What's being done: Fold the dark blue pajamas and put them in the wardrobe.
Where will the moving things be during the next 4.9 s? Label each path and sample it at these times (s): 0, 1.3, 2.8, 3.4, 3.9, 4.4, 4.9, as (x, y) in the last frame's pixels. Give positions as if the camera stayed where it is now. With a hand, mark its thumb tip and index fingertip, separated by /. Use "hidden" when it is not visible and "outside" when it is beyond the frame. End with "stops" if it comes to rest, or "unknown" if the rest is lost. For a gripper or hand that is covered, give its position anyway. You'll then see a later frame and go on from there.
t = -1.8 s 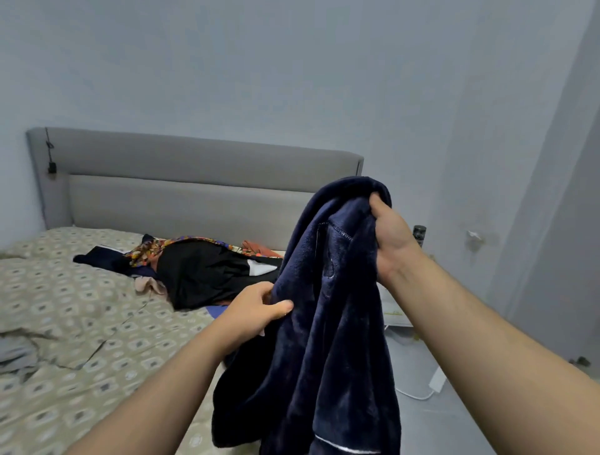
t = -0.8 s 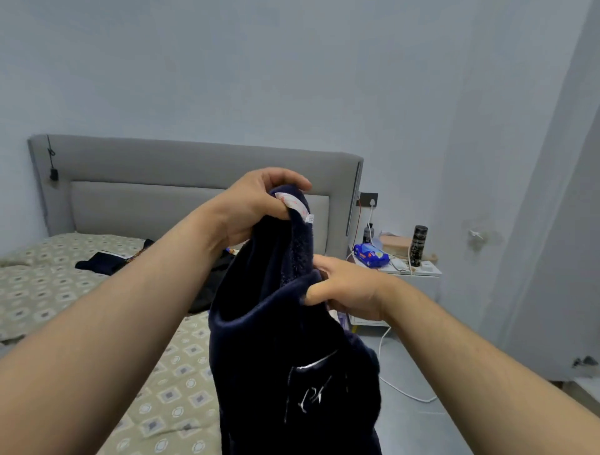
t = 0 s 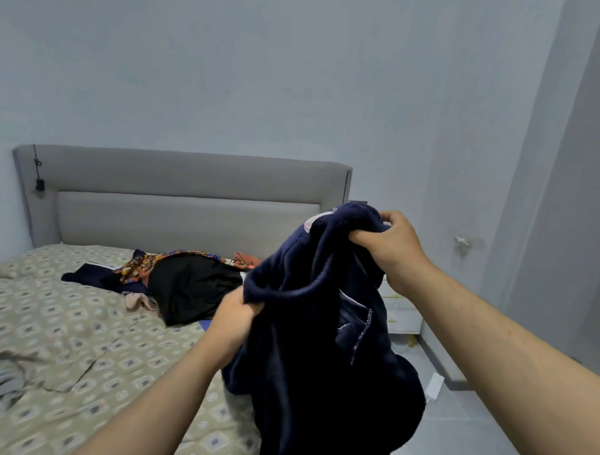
dark blue velvet pajama top: (323, 342) (231, 315) (242, 391) (236, 395) (221, 412) (222, 419) (213, 419)
left hand: (265, 304)/(277, 286) (113, 142)/(122, 139) (202, 320)/(196, 325) (206, 365)/(201, 356) outside outside (124, 451)/outside
right hand: (349, 233)/(368, 217) (360, 186)/(360, 185) (294, 323)/(298, 316) (286, 354)/(290, 341) (286, 434)/(294, 447) outside (232, 426)/(239, 396)

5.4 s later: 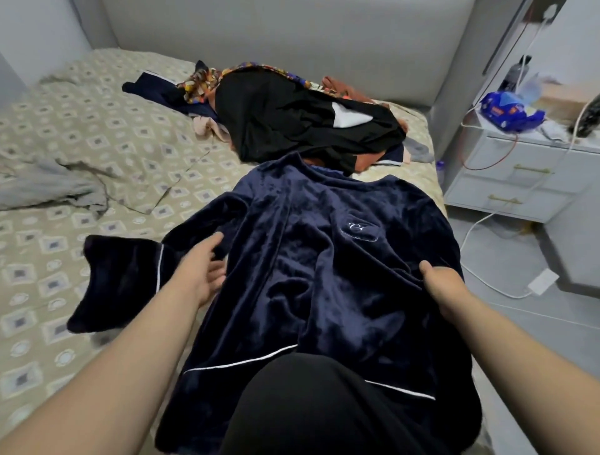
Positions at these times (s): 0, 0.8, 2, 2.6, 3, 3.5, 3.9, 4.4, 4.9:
dark blue velvet pajama top: (314, 281) (308, 269) (319, 256) (325, 255) (332, 262) (320, 264) (317, 258) (321, 261) (326, 262)
left hand: (222, 238)/(225, 253) (201, 198)/(196, 215) (142, 190)/(144, 195) (254, 202)/(255, 194) (268, 226)/(252, 198) (263, 228)/(264, 214) (263, 227)/(248, 201) (256, 228)/(252, 212) (262, 223)/(248, 241)
right hand: (422, 264)/(418, 282) (369, 233)/(391, 218) (268, 260)/(277, 247) (277, 252)/(282, 234) (291, 252)/(287, 236) (269, 193)/(289, 168) (344, 197)/(349, 191) (400, 197)/(404, 197) (405, 213)/(411, 213)

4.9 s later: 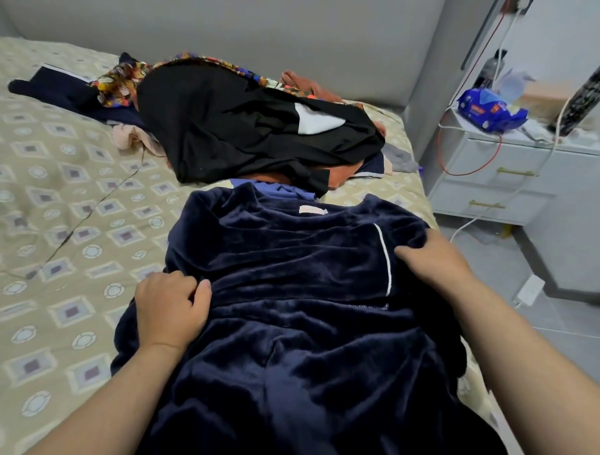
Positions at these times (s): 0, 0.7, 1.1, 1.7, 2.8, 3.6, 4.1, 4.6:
dark blue velvet pajama top: (300, 328) (299, 318) (313, 315) (310, 361) (352, 449) outside outside outside
left hand: (203, 278)/(185, 307) (225, 231)/(219, 227) (215, 220)/(201, 207) (155, 359)/(154, 355) outside unknown
right hand: (399, 248)/(406, 246) (416, 251)/(407, 250) (424, 246)/(429, 268) (413, 331)/(429, 311) outside outside outside outside

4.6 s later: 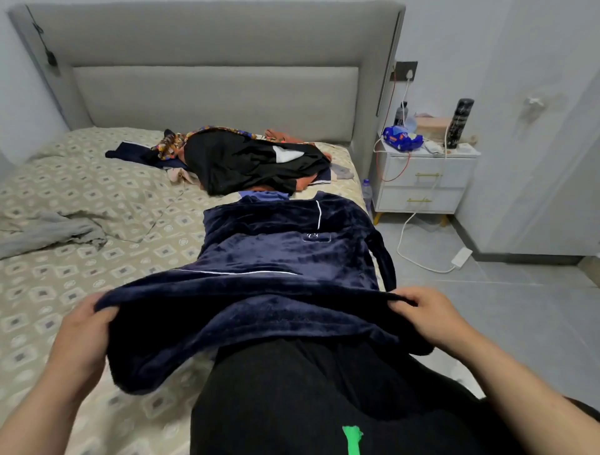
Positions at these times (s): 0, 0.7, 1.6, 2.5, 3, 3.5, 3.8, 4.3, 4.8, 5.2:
dark blue velvet pajama top: (281, 267) (290, 275) (307, 272) (291, 257) (296, 250) (294, 251) (295, 238) (284, 253) stops
left hand: (128, 312)/(140, 295) (175, 353)/(168, 346) (359, 252)/(349, 242) (364, 250)/(361, 249) (365, 252)/(356, 249) (364, 234)/(355, 230) (314, 186)/(317, 191) (311, 212)/(279, 213) (275, 221)/(262, 217) (300, 222)/(296, 220)
right hand: (389, 304)/(380, 307) (405, 329)/(401, 326) (390, 280)/(386, 281) (381, 258)/(374, 257) (392, 258)/(389, 253) (414, 212)/(420, 210) (344, 215)/(338, 203) (320, 252)/(318, 240) stops

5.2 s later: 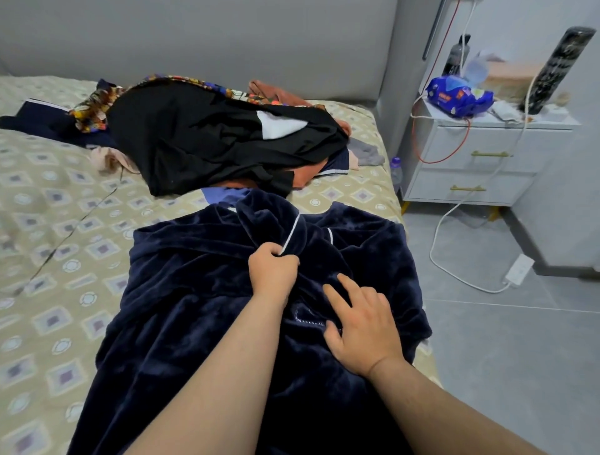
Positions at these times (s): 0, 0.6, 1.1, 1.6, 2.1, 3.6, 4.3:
dark blue velvet pajama top: (267, 333) (263, 339) (267, 344) (273, 355) (255, 333) (269, 353) (259, 417)
left hand: (296, 264)/(288, 260) (198, 237)/(182, 220) (198, 272)/(184, 256) (156, 328)/(157, 324) (103, 236)/(109, 234) (181, 290)/(161, 264) outside
right hand: (329, 326)/(329, 293) (329, 326)/(335, 286) (326, 319)/(331, 294) (333, 267)/(322, 238) (302, 210)/(304, 193) (337, 290)/(352, 258) outside/(409, 417)

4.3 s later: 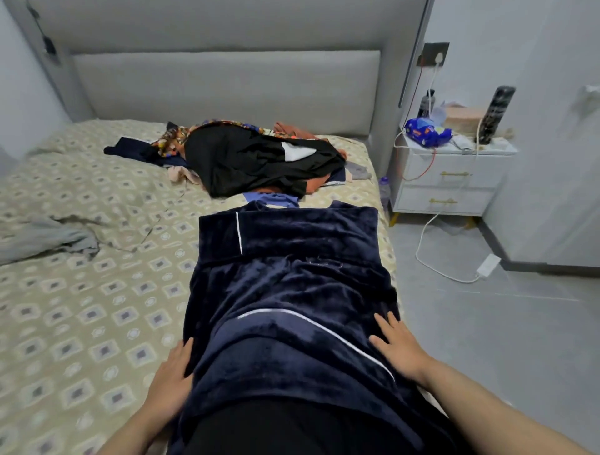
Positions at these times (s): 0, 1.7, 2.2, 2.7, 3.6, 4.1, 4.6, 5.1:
dark blue velvet pajama top: (291, 300) (279, 318) (264, 301) (277, 324) (283, 281) (283, 289) (279, 287) (269, 281)
left hand: (213, 361)/(198, 333) (62, 351)/(65, 332) outside/(2, 251) (48, 240)/(62, 245) (161, 231)/(164, 232) (194, 318)/(194, 329) (167, 261)/(181, 264) (153, 232)/(157, 229)
right hand: (369, 336)/(377, 313) (484, 339)/(479, 316) (501, 236)/(494, 233) (491, 249)/(484, 253) (395, 206)/(397, 201) (371, 300)/(373, 302) (387, 248)/(384, 235) (387, 230)/(370, 233)

